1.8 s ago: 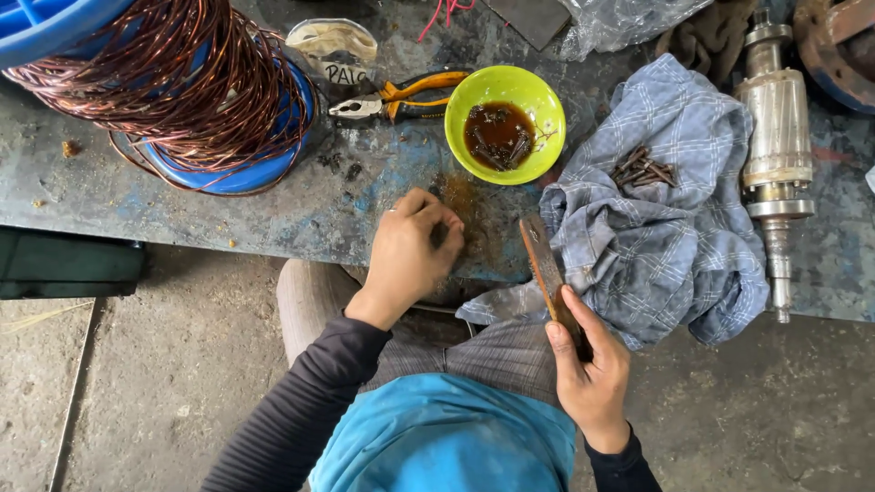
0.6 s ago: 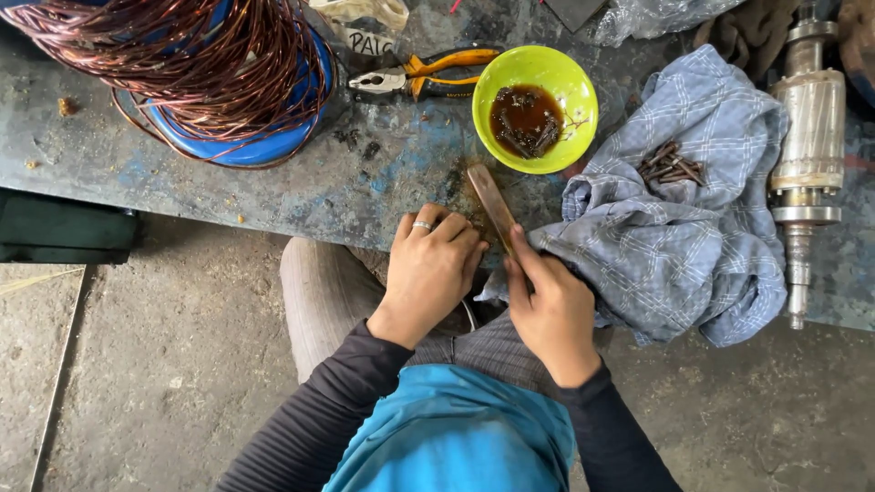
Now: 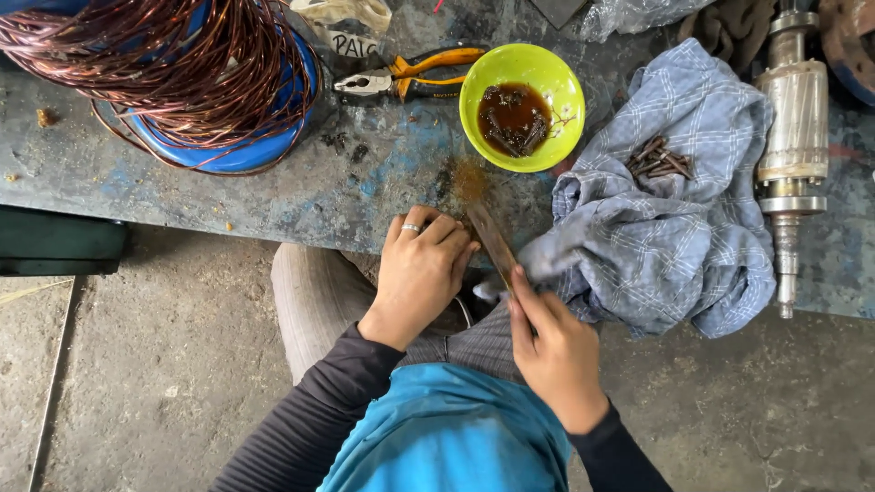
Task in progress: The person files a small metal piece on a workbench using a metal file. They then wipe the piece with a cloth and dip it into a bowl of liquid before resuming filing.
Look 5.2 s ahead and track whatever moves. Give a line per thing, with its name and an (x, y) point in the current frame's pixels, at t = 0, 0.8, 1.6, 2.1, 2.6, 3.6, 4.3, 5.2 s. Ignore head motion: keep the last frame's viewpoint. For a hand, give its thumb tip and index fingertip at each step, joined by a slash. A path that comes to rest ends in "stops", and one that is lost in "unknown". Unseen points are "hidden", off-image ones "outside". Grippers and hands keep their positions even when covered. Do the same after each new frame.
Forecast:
flat rusty brown file-like tool: (502, 260) (538, 254) (548, 246) (488, 218) (481, 214) (495, 212) (489, 216) (502, 228)
left hand: (476, 239)/(459, 244) (469, 228)/(460, 229) (467, 229)/(460, 230) (468, 223)/(461, 228) (470, 225)/(460, 230) (468, 223)/(460, 228) (469, 224)/(460, 229) (472, 230)/(463, 235)
right hand: (514, 309)/(517, 269) (549, 318)/(561, 264) (560, 294)/(569, 249) (497, 261)/(491, 217) (494, 259)/(487, 212) (512, 254)/(503, 212) (498, 259)/(494, 218) (514, 271)/(508, 228)

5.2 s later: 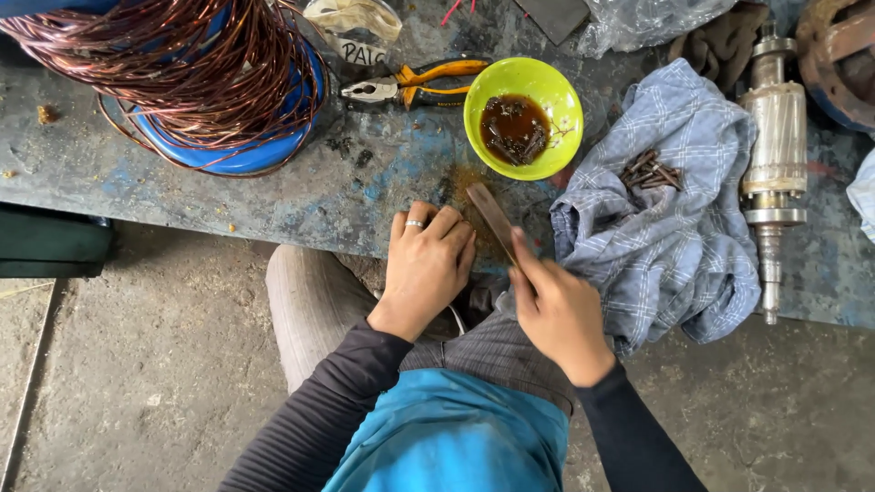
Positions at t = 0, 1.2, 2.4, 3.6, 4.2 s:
flat rusty brown file-like tool: (502, 232) (497, 255) (453, 214) (517, 237) (473, 215)
left hand: (473, 233)/(464, 238) (463, 263)/(466, 243) stops
right hand: (513, 274)/(508, 233) (511, 301)/(511, 255) (492, 244)/(459, 219) (548, 268)/(522, 241) (502, 238)/(479, 214)

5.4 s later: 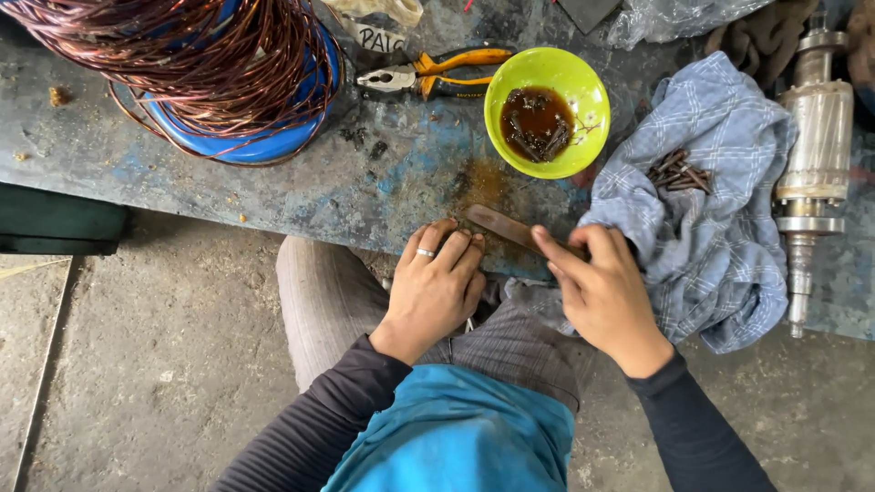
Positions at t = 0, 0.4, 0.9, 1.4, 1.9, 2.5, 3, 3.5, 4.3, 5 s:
flat rusty brown file-like tool: (526, 236) (505, 216) (515, 228) (514, 224) (523, 237) (453, 205) (470, 208) (487, 210) (498, 198) (527, 210)
left hand: (477, 264)/(482, 242) (476, 264)/(483, 242) (478, 263)/(483, 241) (476, 263)/(482, 243) (478, 264)/(481, 244) (477, 267)/(480, 242) (477, 270)/(479, 245) (479, 268)/(480, 246) (482, 266)/(483, 249) (483, 236)/(470, 234)
right hand: (557, 263)/(534, 236) (537, 245)/(513, 217) (545, 255)/(524, 228) (548, 252)/(523, 224) (554, 265)/(532, 237) (491, 225)/(462, 209) (502, 229)/(475, 210) (522, 239)/(497, 213) (499, 238)/(503, 198) (545, 259)/(550, 218)

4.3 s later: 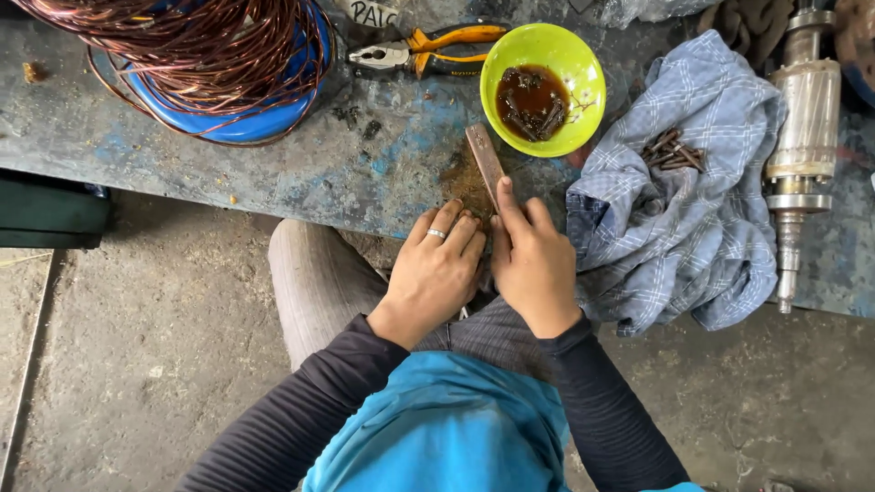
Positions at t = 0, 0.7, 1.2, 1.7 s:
flat rusty brown file-like tool: (494, 180) (523, 192) (535, 210) (535, 210)
small metal snap ring: hidden hidden (616, 298) (675, 278)
left hand: (479, 247)/(479, 230) (480, 217)/(467, 216) (602, 282)/(600, 283) (517, 313)/(520, 303)
right hand: (496, 219)/(500, 179) (543, 238)/(548, 197) (643, 342)/(640, 311) (692, 284)/(688, 275)

